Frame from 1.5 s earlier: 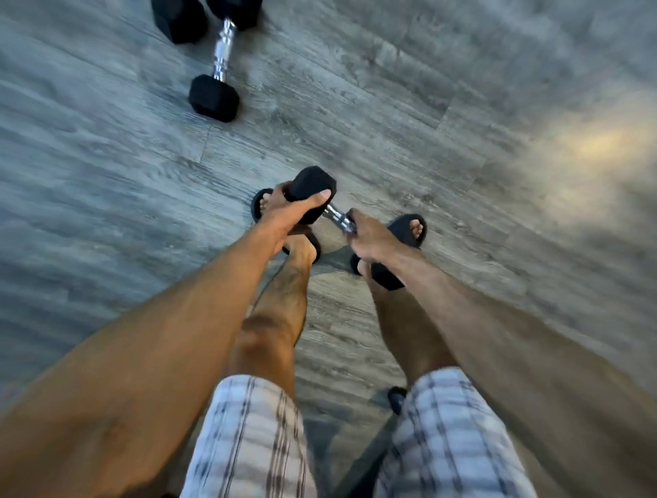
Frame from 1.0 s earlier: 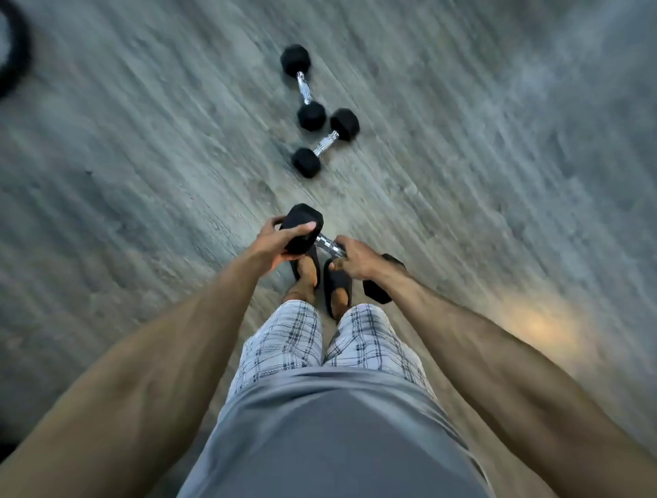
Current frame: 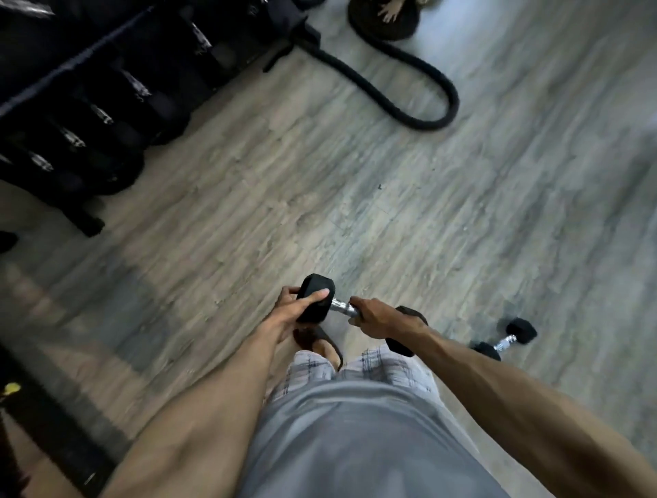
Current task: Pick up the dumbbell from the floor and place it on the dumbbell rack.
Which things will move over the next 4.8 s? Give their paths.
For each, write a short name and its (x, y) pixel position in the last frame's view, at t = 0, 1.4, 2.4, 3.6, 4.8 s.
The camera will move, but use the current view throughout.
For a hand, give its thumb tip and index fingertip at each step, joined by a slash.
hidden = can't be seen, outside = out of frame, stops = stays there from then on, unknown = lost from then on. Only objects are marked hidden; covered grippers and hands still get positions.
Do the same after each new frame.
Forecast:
small black hex dumbbell: (355, 312) (225, 59) outside outside outside
left hand: (332, 290)/(307, 290) (200, 51)/(198, 80) outside outside (132, 50)/(130, 54)
right hand: (352, 319)/(355, 314) (233, 85)/(238, 86) outside outside (181, 82)/(190, 92)

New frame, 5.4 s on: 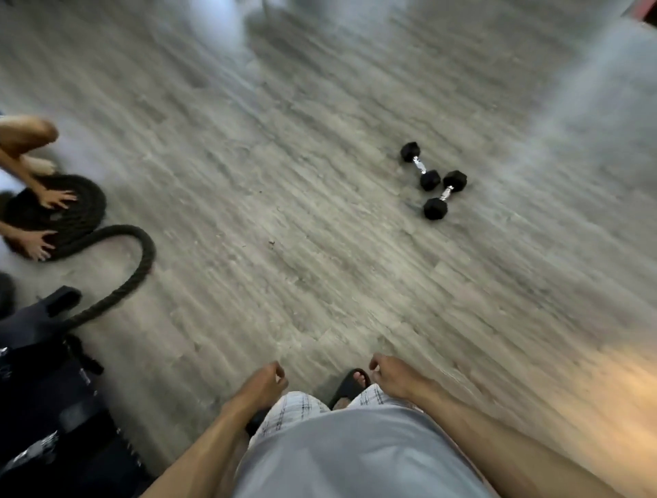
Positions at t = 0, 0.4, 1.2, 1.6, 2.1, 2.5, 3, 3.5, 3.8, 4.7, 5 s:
large black hex dumbbell: (447, 193) (447, 193) (447, 193) (447, 193) (447, 193) (445, 193) (445, 196) (459, 179) (470, 142) (404, 126) (352, 143)
left hand: (287, 377)/(282, 378) (362, 298)/(358, 299) (435, 166)/(428, 170) (470, 148)/(462, 153) (467, 176)/(460, 180) (448, 200)/(430, 197) (446, 204)/(430, 202) (464, 181)/(443, 184) (482, 143)/(452, 153) (439, 129)/(409, 152) (389, 143)/(365, 167)
right hand: (372, 371)/(371, 369) (441, 334)/(434, 335) (493, 185)/(493, 188) (501, 155)/(497, 160) (469, 181)/(468, 182) (447, 184)/(447, 193) (442, 189)/(443, 190) (454, 175)/(458, 174) (461, 135)/(466, 134) (387, 126)/(394, 122) (336, 143)/(346, 137)

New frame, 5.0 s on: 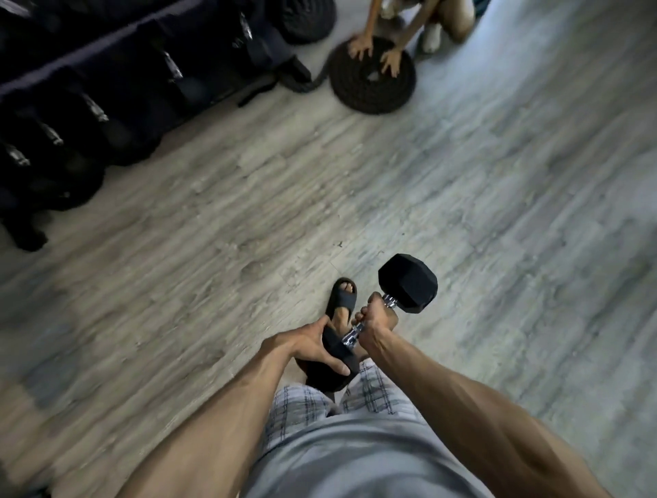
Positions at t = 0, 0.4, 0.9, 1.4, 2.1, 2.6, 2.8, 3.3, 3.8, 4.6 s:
large black hex dumbbell: (370, 319) (352, 212) (316, 115) (271, 20) outside outside outside outside outside outside
left hand: (348, 370)/(334, 334) (342, 253)/(324, 238) (307, 136)/(294, 143) (263, 46)/(253, 60) outside outside outside outside outside outside
right hand: (371, 296)/(369, 308) (348, 199)/(351, 203) (313, 113)/(315, 112) (272, 21)/(270, 21) outside outside outside outside outside outside

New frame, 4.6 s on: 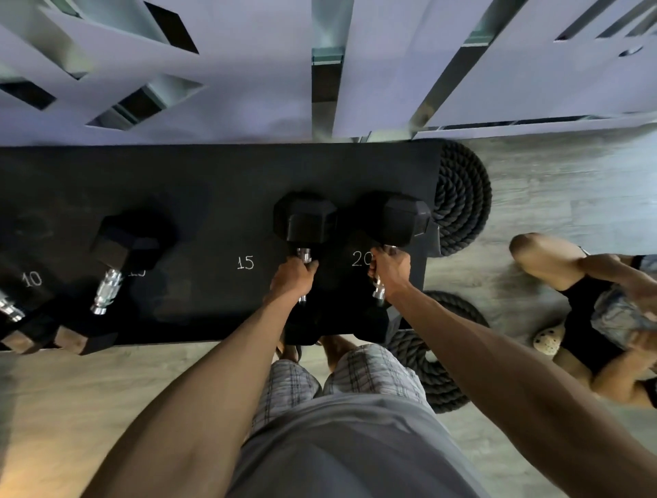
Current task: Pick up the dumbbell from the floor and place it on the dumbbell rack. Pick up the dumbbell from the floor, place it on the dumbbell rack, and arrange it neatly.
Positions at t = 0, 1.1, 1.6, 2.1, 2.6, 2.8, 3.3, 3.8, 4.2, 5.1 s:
left hand: (315, 260)/(303, 270) (296, 453)/(291, 441) outside outside outside outside outside outside outside outside
right hand: (373, 252)/(373, 258) outside outside outside outside outside outside outside outside outside

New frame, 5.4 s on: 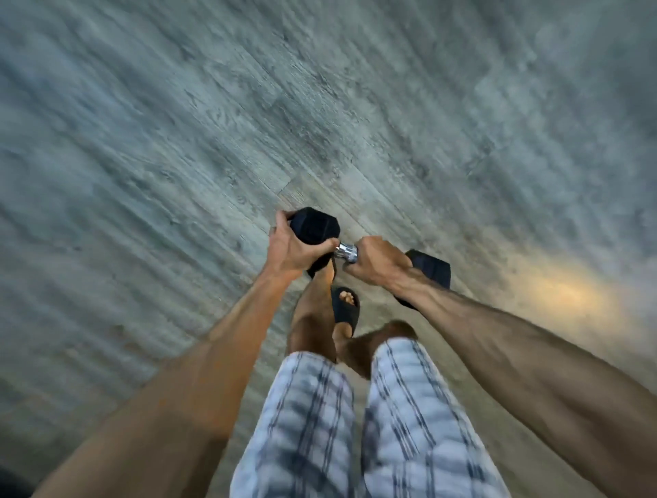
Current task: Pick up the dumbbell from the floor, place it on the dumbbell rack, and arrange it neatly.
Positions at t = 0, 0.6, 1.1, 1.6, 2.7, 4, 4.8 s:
medium black hex dumbbell: (366, 259) (356, 265) (146, 360) outside outside outside outside
left hand: (340, 239)/(297, 219) (276, 303)/(193, 296) (50, 475)/(54, 470) outside outside outside outside
right hand: (348, 265)/(359, 266) (343, 298)/(362, 283) (151, 393)/(155, 361) outside outside outside outside

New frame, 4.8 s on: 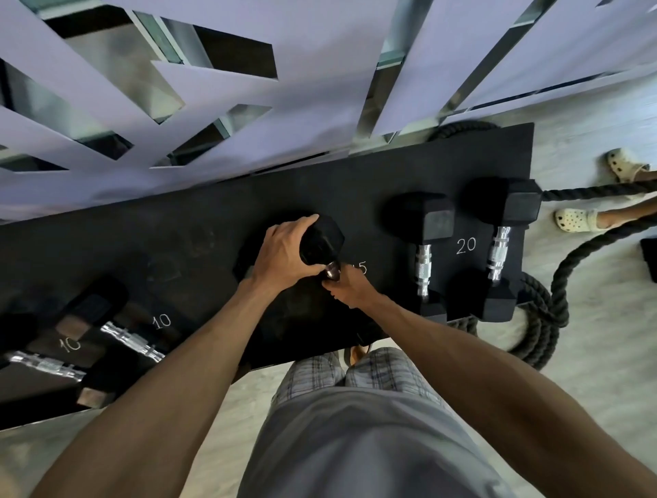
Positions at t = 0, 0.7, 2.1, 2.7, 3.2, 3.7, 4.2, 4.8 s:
large black hex dumbbell: (499, 253) (499, 253) (513, 238) (518, 248) (525, 247) (521, 246) (517, 231) (516, 247)
left hand: (326, 266)/(314, 216) (442, 255)/(443, 254) (527, 214)/(516, 215) (536, 224)/(519, 228) (499, 243)/(495, 235) (528, 228)/(512, 227) (530, 210)/(506, 213) (525, 227)/(509, 227)
right hand: (324, 285)/(329, 281) (461, 274)/(459, 282) (506, 250)/(506, 243) (510, 260)/(507, 256) (532, 248)/(537, 236) (513, 249)/(516, 243) (511, 236)/(512, 227) (508, 252)/(511, 247)

